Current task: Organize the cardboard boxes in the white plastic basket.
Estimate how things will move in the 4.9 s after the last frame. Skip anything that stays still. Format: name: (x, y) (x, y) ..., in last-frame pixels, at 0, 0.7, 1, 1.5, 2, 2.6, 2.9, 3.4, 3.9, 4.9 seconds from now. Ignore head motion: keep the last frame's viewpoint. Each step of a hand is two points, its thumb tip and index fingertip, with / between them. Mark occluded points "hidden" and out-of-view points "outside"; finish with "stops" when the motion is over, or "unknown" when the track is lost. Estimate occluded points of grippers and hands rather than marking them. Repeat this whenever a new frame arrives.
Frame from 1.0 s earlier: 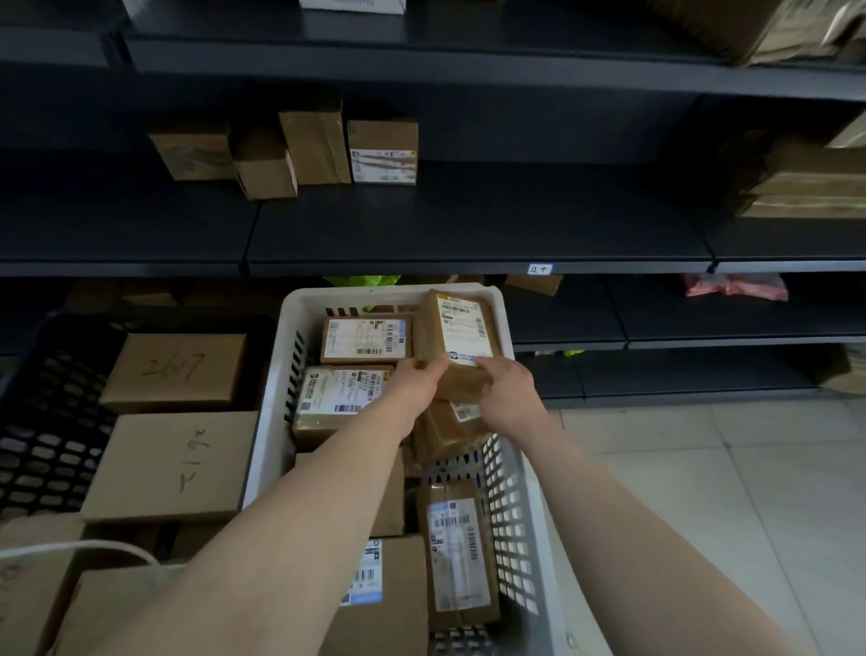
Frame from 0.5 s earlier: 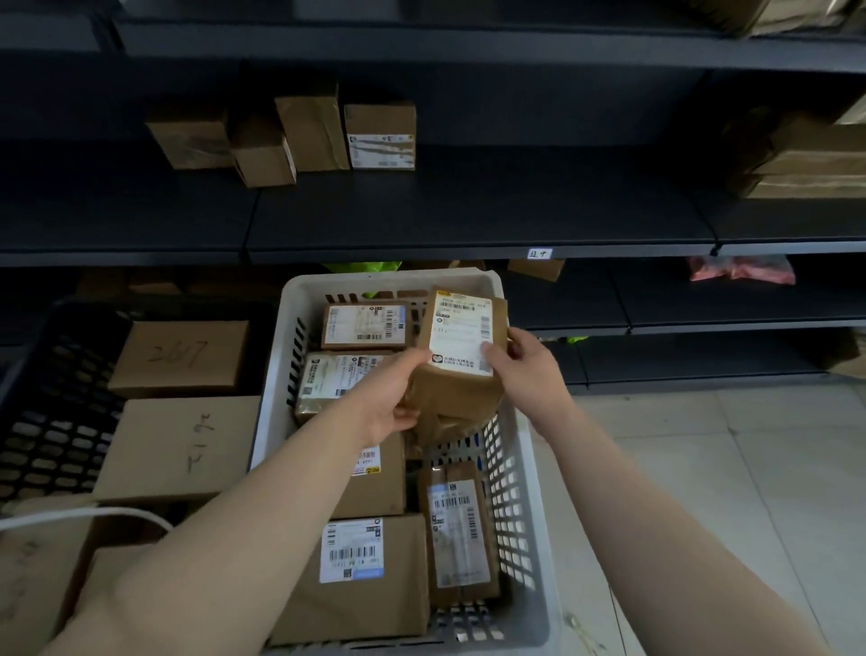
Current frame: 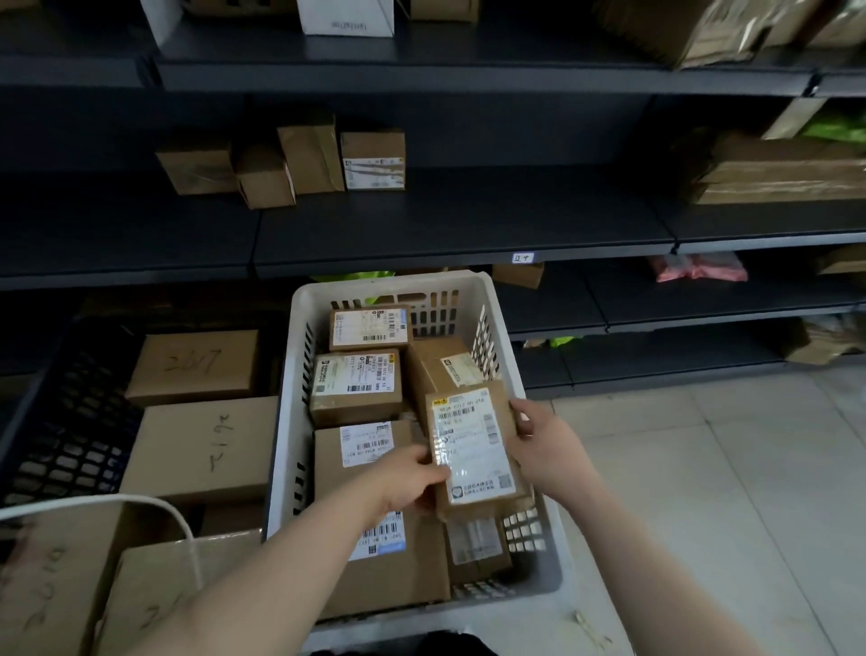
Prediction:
cardboard box with large white and yellow label: (474, 449) (483, 525) stops
taped cardboard box with small white label: (445, 367) (445, 367) (453, 363) (450, 347) (438, 348) (449, 359) (450, 369) (454, 376) (455, 375) (455, 384)
left hand: (448, 469)/(451, 464) (449, 489)/(439, 484) (440, 415)/(432, 416) (451, 390)/(424, 398) (423, 397)/(413, 389) (428, 379)/(439, 387) (434, 390)/(454, 394) (437, 399)/(457, 405) (436, 395)/(450, 406) (441, 416)/(450, 420)
right hand: (495, 430)/(494, 408) (520, 481)/(510, 466) (494, 407)/(475, 396) (481, 394)/(473, 383) (465, 383)/(470, 366) (456, 380)/(475, 357) (462, 407)/(469, 379) (478, 410)/(483, 399) (483, 412)/(482, 394) (476, 427)/(477, 401)

